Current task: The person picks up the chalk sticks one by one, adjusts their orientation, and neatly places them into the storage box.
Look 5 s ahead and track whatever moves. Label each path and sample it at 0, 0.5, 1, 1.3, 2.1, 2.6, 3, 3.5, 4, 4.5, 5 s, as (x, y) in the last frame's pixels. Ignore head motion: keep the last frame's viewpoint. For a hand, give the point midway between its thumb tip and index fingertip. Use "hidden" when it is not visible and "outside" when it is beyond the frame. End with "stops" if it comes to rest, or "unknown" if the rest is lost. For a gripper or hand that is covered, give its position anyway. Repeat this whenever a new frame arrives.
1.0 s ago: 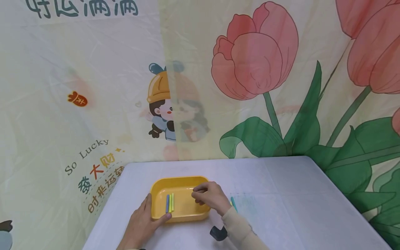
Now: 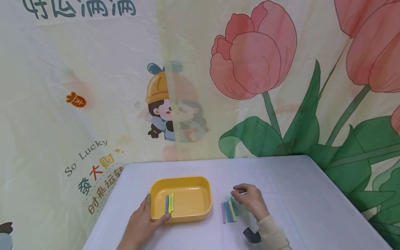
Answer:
teal chalk stick: (235, 206) (235, 206) (234, 205) (234, 204) (234, 202) (234, 202) (233, 200) (228, 197) (218, 192) (206, 189) (194, 187)
right hand: (231, 191) (234, 203) (233, 205) (233, 204) (233, 202) (233, 202) (232, 199) (227, 196) (216, 190) (204, 187) (191, 183)

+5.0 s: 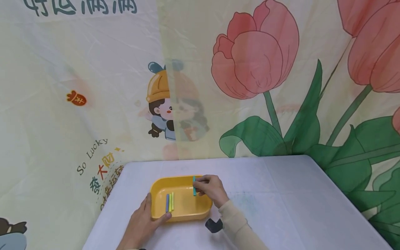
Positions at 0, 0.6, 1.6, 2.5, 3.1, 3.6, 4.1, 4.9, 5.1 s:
teal chalk stick: (194, 186) (182, 190) (174, 200) stops
right hand: (192, 183) (180, 188) (172, 199) (172, 199) (174, 196) (182, 195) (196, 192) (230, 203) (231, 207)

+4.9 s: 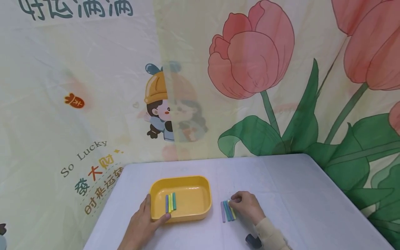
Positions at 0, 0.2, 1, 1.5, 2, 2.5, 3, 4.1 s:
yellow chalk stick: (232, 210) (232, 209) (231, 206) (230, 205) (231, 204) (227, 200) (216, 196) (186, 185)
right hand: (229, 203) (230, 207) (229, 205) (229, 203) (229, 201) (226, 197) (215, 193) (185, 183)

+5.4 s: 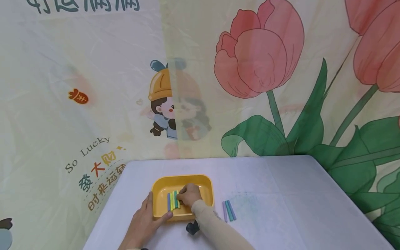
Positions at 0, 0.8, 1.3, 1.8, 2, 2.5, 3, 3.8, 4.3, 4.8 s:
blue chalk stick: (232, 210) (232, 210) (232, 210) (232, 210) (232, 210) (232, 210) (232, 210) (232, 210) (233, 209) (234, 202)
right hand: (176, 197) (177, 197) (181, 195) (192, 195) (199, 196) (221, 195) (230, 205) (229, 207) (230, 206) (232, 197)

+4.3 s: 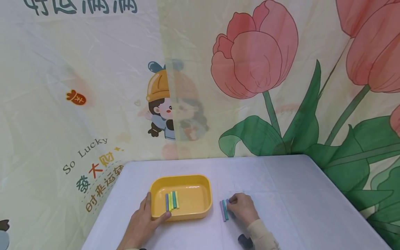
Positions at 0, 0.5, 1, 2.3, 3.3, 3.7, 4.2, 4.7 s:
blue chalk stick: (230, 208) (232, 200) (228, 189) (189, 185) (180, 200) stops
right hand: (228, 205) (230, 197) (226, 186) (187, 182) (177, 197) (177, 197) (181, 193) (190, 188)

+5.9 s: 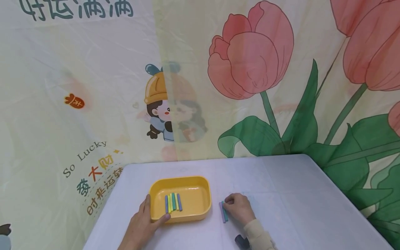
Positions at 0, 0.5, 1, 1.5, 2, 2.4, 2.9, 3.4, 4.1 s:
teal chalk stick: (225, 212) (224, 212) (224, 211) (224, 210) (225, 206) (220, 201) (210, 191) (193, 192) (183, 200)
right hand: (223, 205) (222, 206) (222, 210) (221, 209) (223, 205) (219, 199) (208, 188) (192, 189) (181, 198)

